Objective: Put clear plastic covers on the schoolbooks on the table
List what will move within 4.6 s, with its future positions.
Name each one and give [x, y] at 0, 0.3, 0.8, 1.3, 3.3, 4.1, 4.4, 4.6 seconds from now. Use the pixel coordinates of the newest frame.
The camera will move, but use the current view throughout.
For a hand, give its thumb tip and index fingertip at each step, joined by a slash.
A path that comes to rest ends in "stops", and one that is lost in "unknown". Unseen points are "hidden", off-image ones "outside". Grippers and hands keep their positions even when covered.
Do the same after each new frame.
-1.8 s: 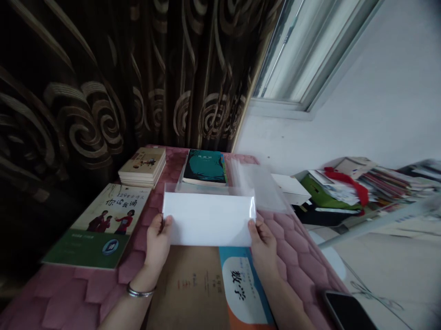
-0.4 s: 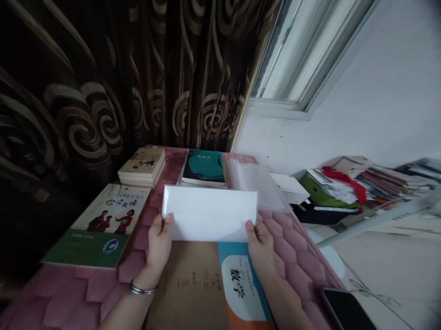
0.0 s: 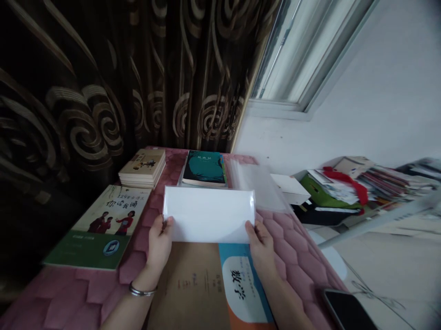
clear plastic book cover: [209, 215] [210, 215] [209, 215] [210, 215] [202, 218] [201, 217] [201, 217] [201, 223]
left hand: [173, 217]/[171, 224] [173, 217]/[170, 226] [172, 217]/[169, 227] [172, 217]/[170, 226] [172, 218]/[163, 212] outside/[226, 312] outside/[230, 313] outside/[225, 322]
right hand: [247, 223]/[247, 231] [246, 224]/[245, 230] [245, 223]/[244, 228] [245, 223]/[244, 229] [235, 213]/[233, 213] [233, 214]/[235, 215] [234, 214]/[235, 215] [234, 219]/[235, 221]

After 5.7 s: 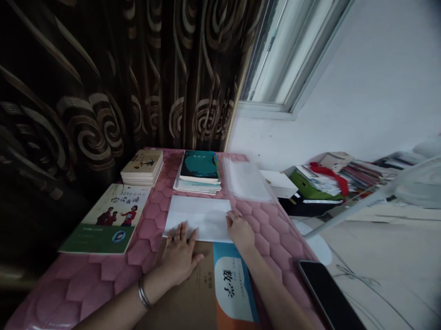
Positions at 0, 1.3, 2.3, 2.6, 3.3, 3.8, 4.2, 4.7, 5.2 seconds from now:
clear plastic book cover: [199, 218] [204, 219] [200, 220] [199, 220] [209, 219] [209, 219] [210, 219] [201, 219] [198, 218]
left hand: [199, 254]/[196, 229] [199, 210]/[195, 198] [182, 206]/[176, 196] [180, 219]/[176, 209] [177, 225]/[172, 216] [177, 225]/[172, 217] [177, 226]/[172, 216] [175, 224]/[171, 213] [232, 227]/[227, 213]
right hand: [231, 218]/[230, 214] [208, 251]/[210, 232] [216, 210]/[226, 202] [216, 211]/[226, 203] [171, 202]/[182, 201] [170, 207]/[180, 206] [172, 198]/[180, 199] [224, 226]/[220, 220] [234, 220]/[229, 225]

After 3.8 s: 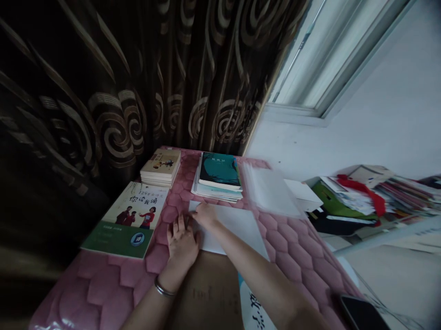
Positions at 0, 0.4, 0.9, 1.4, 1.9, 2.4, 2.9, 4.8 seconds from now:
blue math textbook: [218, 262] [218, 262] [218, 262] [218, 262] [218, 262] [218, 262] [218, 262] [235, 282]
clear plastic book cover: [229, 228] [230, 229] [222, 227] [217, 226] [214, 226] [215, 226] [215, 225] [224, 221]
left hand: [196, 232]/[189, 222] [195, 232]/[189, 221] [194, 230]/[188, 217] [256, 241]/[249, 224] [261, 246]/[256, 229] [261, 246]/[255, 229] unknown
right hand: [188, 210]/[197, 210] [190, 202]/[198, 202] [248, 240]/[242, 231] [259, 234]/[252, 238] [249, 212]/[257, 215] [251, 222]/[259, 227] [250, 221]/[257, 227] [257, 210]/[259, 216]

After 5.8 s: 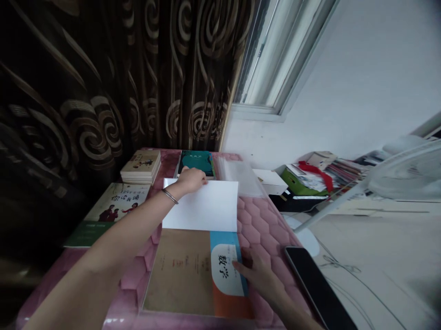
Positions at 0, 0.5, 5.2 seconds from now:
blue math textbook: [200, 244] [198, 242] [219, 239]
clear plastic book cover: [202, 204] [200, 203] [219, 236]
left hand: [206, 182]/[203, 184] [203, 181]/[201, 184] [194, 210]/[190, 204]
right hand: [237, 259]/[235, 250] [193, 305]/[185, 291] [237, 220]/[231, 211]

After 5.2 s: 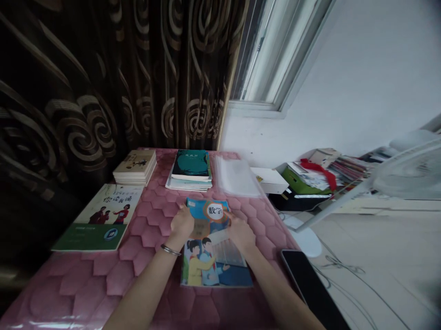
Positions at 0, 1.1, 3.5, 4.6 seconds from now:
blue math textbook: [212, 242] [211, 245] [203, 241] [200, 235]
clear plastic book cover: [212, 238] [211, 241] [203, 238] [200, 232]
left hand: [188, 212]/[183, 206] [185, 206]/[183, 205] [176, 217]/[181, 205] [182, 211]/[180, 201]
right hand: [231, 222]/[225, 212] [232, 221]/[224, 211] [225, 221]/[225, 220] [221, 219]/[219, 209]

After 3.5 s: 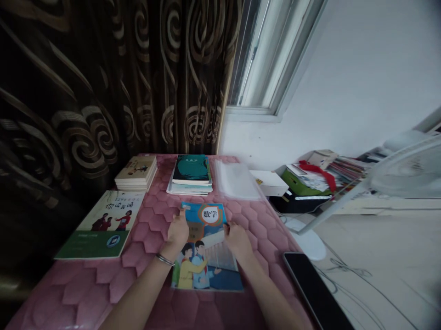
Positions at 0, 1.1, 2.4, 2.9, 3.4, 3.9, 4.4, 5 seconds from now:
blue math textbook: [205, 246] [203, 239] stops
left hand: [178, 222]/[183, 209] [184, 216]/[181, 206] [209, 246]/[204, 226] [201, 278]/[201, 249] [191, 278]/[191, 248] [192, 279]/[191, 252] [194, 276]/[191, 247] [225, 274]/[216, 245]
right hand: [227, 225]/[227, 224] [223, 223]/[221, 213] [214, 219]/[211, 208] [214, 216]/[211, 206] [181, 216]/[187, 204] [169, 242]/[164, 227] [187, 235]/[187, 219] [220, 257]/[211, 239]

